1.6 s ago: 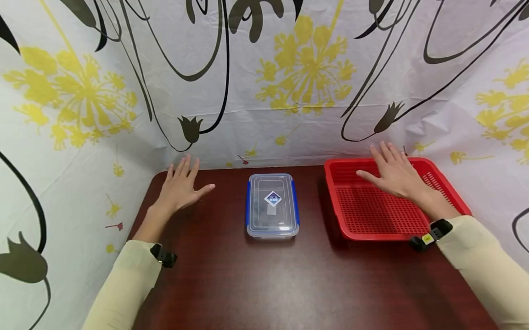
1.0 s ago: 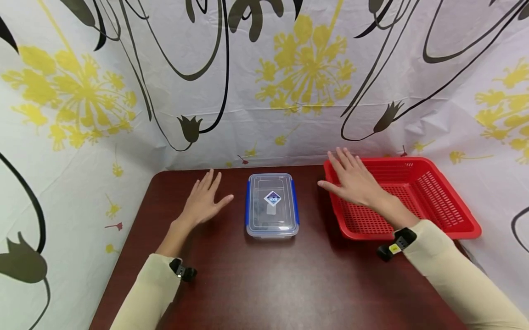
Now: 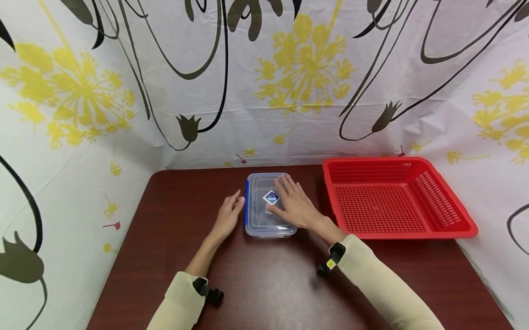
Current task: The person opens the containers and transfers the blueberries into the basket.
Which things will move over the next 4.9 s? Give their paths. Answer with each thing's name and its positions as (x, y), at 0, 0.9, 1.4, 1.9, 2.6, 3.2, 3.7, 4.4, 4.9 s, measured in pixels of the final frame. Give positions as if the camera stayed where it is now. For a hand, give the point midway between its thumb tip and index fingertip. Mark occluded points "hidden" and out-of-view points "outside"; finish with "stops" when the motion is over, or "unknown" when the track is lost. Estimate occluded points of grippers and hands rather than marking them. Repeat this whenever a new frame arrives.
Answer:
left hand: (246, 194) (250, 197) (249, 197) (247, 202) (256, 193) (278, 199) stops

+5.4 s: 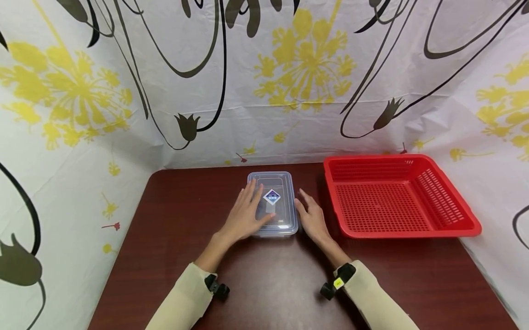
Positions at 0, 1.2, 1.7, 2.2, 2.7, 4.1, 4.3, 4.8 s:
clear plastic lid with diamond label: (271, 203) (271, 202) (271, 202) (270, 198) (252, 194) (201, 209) (201, 213) (204, 216)
left hand: (273, 199) (260, 215) (260, 214) (258, 211) (239, 207) (187, 221) (188, 224) (192, 229)
right hand: (302, 194) (293, 215) (292, 214) (291, 212) (273, 207) (216, 223) (215, 226) (218, 229)

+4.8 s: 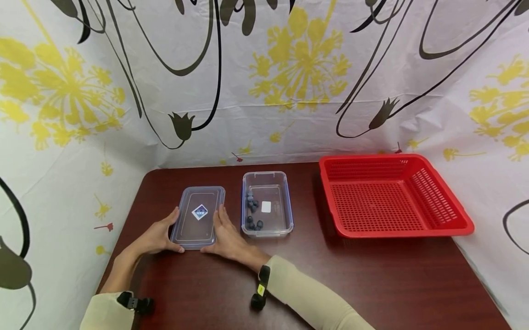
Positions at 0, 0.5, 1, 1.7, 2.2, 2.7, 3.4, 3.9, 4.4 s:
blueberry: (260, 224) (260, 224) (260, 224) (260, 224) (260, 224) (260, 224) (259, 224) (261, 219) (279, 198)
left hand: (187, 230) (187, 228) (187, 218) (211, 205) (237, 206) (249, 211) (253, 212) stops
right hand: (213, 230) (213, 231) (219, 238) (265, 212) (271, 213) (268, 219) (264, 226) (265, 219) (283, 200)

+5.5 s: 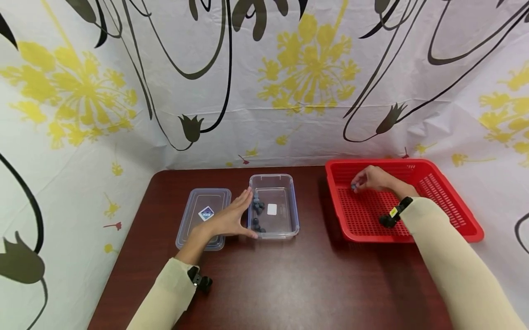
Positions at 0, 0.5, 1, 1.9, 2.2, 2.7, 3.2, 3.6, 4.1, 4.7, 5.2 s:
blueberry: (263, 230) (263, 230) (263, 230) (263, 230) (263, 230) (263, 230) (263, 229) (264, 228) (283, 203) (329, 178) (363, 182)
right hand: (359, 189) (361, 194) (359, 180) (294, 189) (278, 207) (271, 227) (269, 229) (270, 226) (290, 205) (337, 182) (369, 184)

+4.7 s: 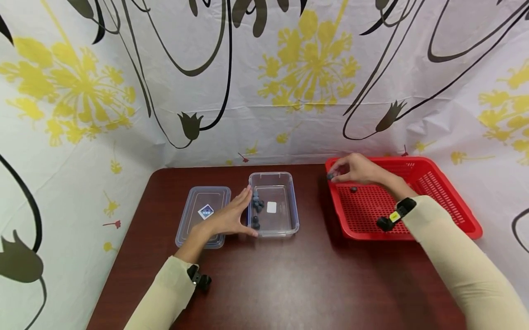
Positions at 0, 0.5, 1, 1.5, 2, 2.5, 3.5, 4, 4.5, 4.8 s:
blueberry: (330, 176) (363, 180) (365, 188) stops
blueberry: (255, 219) (255, 219) (255, 219) (255, 219) (255, 219) (255, 219) (255, 219) (256, 218) (257, 217) (262, 209)
right hand: (337, 180) (369, 182) (371, 190) (369, 188) (348, 178) (304, 189) (267, 215) (263, 218) (262, 217) (268, 210)

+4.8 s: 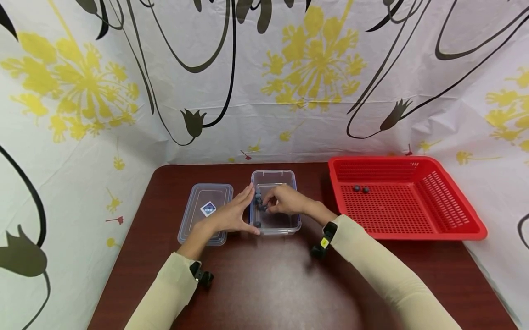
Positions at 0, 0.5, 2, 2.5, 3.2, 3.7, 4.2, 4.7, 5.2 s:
blueberry: (264, 207) (294, 188) (377, 189) stops
right hand: (270, 208) (299, 190) (384, 190) (383, 191) (353, 169) (309, 180) (281, 199) (268, 217) (265, 224)

